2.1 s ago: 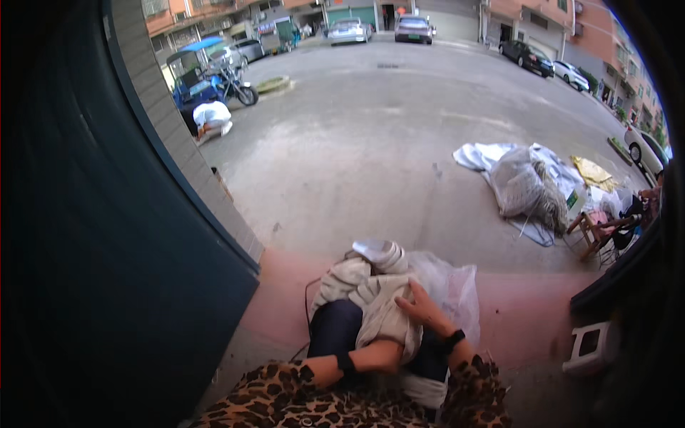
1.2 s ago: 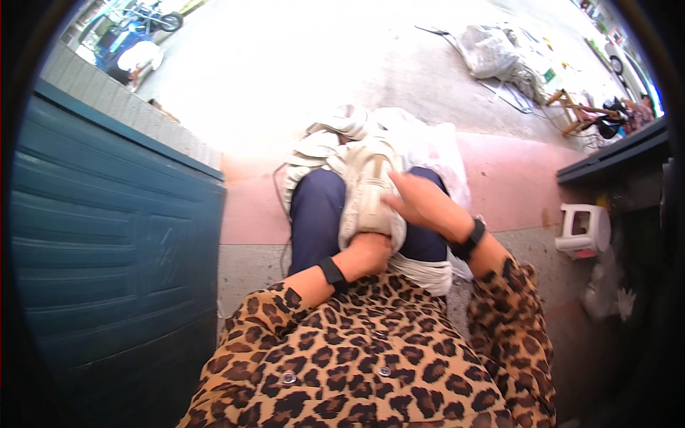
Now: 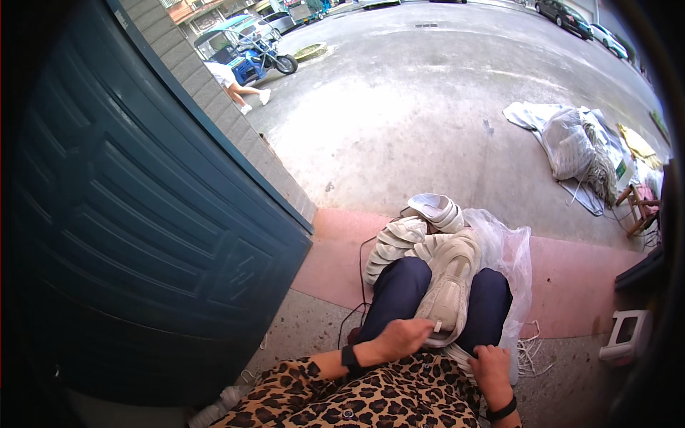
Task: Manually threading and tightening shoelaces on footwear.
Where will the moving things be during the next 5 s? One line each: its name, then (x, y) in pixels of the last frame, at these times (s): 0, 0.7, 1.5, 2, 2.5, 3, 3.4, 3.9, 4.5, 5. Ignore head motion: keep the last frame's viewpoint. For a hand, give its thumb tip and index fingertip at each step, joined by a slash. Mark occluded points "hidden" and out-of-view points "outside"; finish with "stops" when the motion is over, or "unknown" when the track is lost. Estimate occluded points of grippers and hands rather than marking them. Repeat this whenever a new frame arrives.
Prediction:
beige sneaker upper: (449, 294) (453, 296) (453, 296) (453, 296) (453, 296) (465, 292) (460, 288) (457, 283) (455, 286) (454, 289)
flat white shoelace: hidden (469, 347) (453, 308) (452, 300) (472, 299) (494, 315) (475, 305) (463, 287) (456, 282) (457, 284)
left hand: (429, 332)/(433, 326) (458, 361)/(465, 351) (398, 241)/(408, 242) (378, 239)/(387, 240) (467, 301)/(467, 309) (437, 323)/(450, 311) (440, 329)/(448, 321) stops
right hand: (470, 363)/(475, 351) (478, 355)/(474, 350) (494, 349)/(494, 343) (523, 341)/(524, 339) (476, 302)/(462, 301) (540, 280)/(536, 272) (472, 286)/(471, 284) (461, 285)/(463, 289) stops

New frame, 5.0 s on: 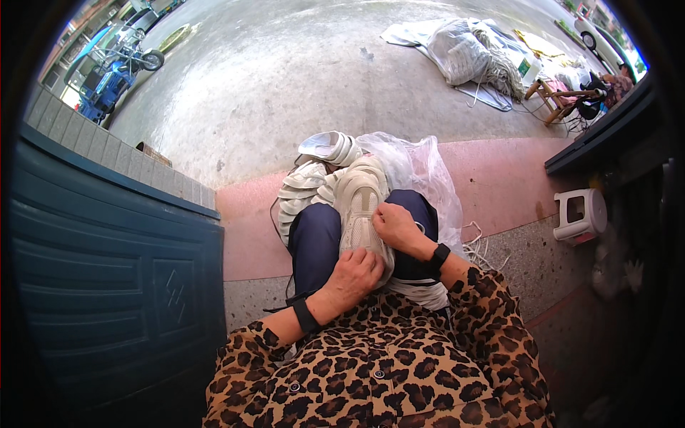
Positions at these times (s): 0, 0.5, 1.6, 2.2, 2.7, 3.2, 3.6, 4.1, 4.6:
beige sneaker upper: (364, 225) (362, 221) (363, 234) (363, 233) (363, 233) (363, 233) (363, 233) (367, 235) (369, 237)
flat white shoelace: (370, 216) (370, 216) (364, 209) (352, 223) (355, 218) (363, 221) (374, 219) (375, 215) (371, 212)
left hand: (372, 272)/(378, 259) (372, 271)/(378, 258) (360, 219)/(365, 197) (107, 233)/(109, 233) (57, 314)/(57, 307) (240, 196)/(241, 186) (368, 220)/(369, 223) (372, 211)/(372, 210) (369, 213)/(368, 212)
right hand: (375, 214)/(379, 218) (371, 215)/(377, 220) (367, 218)/(366, 206) (469, 237)/(465, 233) (622, 260)/(625, 251) (474, 210)/(468, 213) (393, 227)/(393, 227) (389, 217)/(390, 220) (381, 218)/(382, 216)

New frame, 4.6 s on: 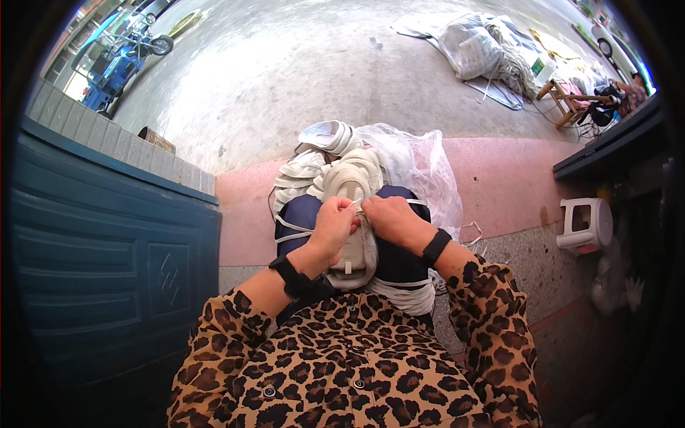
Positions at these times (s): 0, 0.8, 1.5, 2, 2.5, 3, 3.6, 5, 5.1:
flat white shoelace: (359, 208) (359, 213) (361, 210) (351, 220) (332, 217) (341, 203) (347, 201) (341, 213) (341, 213)
left hand: (355, 208)/(355, 207) (356, 219)/(348, 218) (359, 220)/(355, 221) (347, 231)/(340, 235) (312, 226)/(318, 218) (331, 208)/(328, 208) (334, 209)/(334, 206) (331, 221)/(341, 215) (331, 221)/(340, 216)
right hand: (369, 214)/(370, 212) (367, 221)/(375, 217) (370, 224)/(374, 220) (355, 238)/(354, 231) (336, 217)/(348, 209) (349, 203)/(361, 204) (351, 198)/(359, 202) (342, 226)/(344, 226) (343, 225)/(344, 225)

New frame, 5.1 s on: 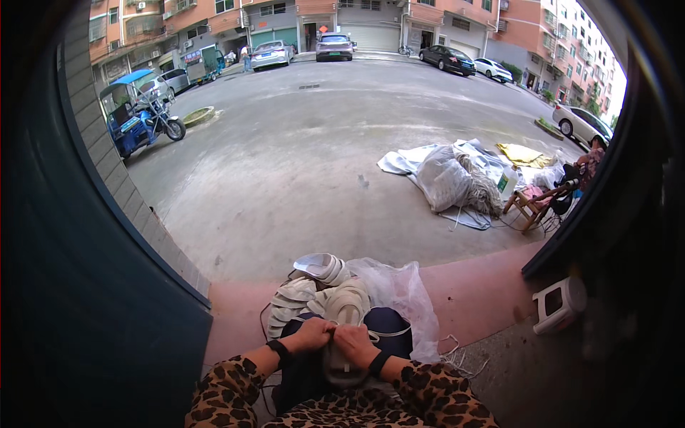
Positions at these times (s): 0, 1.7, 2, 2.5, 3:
flat white shoelace: (338, 330) (342, 320) (343, 324) (342, 327) (356, 325)
left hand: (330, 336)/(338, 332) (349, 327)/(351, 329) (349, 332)/(348, 332) (348, 338)/(347, 341) (338, 331)/(335, 325)
right hand: (340, 339)/(340, 339) (350, 321)/(345, 325) (349, 325)/(343, 328) (350, 328)/(343, 332) (379, 299)/(369, 303)

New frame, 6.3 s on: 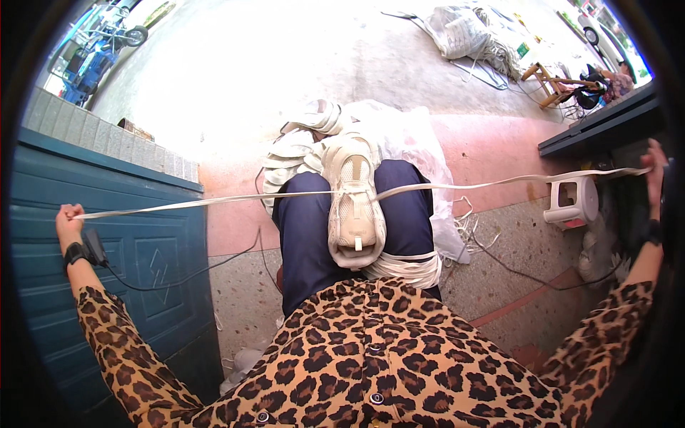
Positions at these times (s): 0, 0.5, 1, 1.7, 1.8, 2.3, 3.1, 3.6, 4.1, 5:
beige sneaker upper: (355, 209) (355, 209) (353, 211) (355, 210) (355, 209) (354, 210) (355, 212) (369, 220) (359, 210) (354, 206)
flat white shoelace: (355, 194) (352, 194) (350, 191) (354, 193) (355, 192) (354, 193) (359, 186) (369, 192) (377, 197) (346, 188)
left hand: (59, 204)/(58, 216) (316, 186)/(322, 194) (329, 203)/(330, 201) (333, 198)/(328, 202) (335, 199)/(330, 202) (332, 208)/(328, 203) (344, 186)/(341, 181) (363, 171)/(358, 167) (328, 175)/(328, 170) (327, 173)/(325, 167)
right hand: (632, 140)/(628, 130) (383, 214)/(383, 212) (380, 199)/(377, 196) (376, 199)/(382, 200) (375, 200)/(381, 201) (375, 207)/(383, 205) (372, 205)/(368, 203) (404, 196)/(399, 190) unknown

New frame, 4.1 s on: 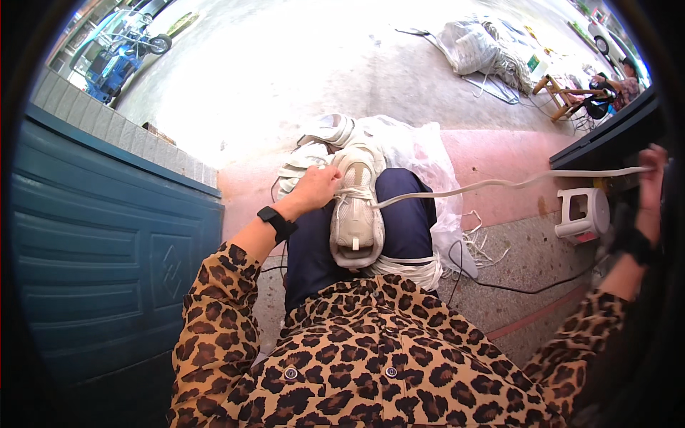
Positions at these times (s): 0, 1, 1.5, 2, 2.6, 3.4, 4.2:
flat white shoelace: (378, 203) (346, 193) (348, 196) (352, 202) stops
left hand: (332, 182)/(332, 178) (329, 179)/(329, 174) (360, 187)/(362, 176) (113, 145)/(109, 153) (318, 191)/(323, 185) (326, 208)/(324, 210) (339, 222)/(332, 211)

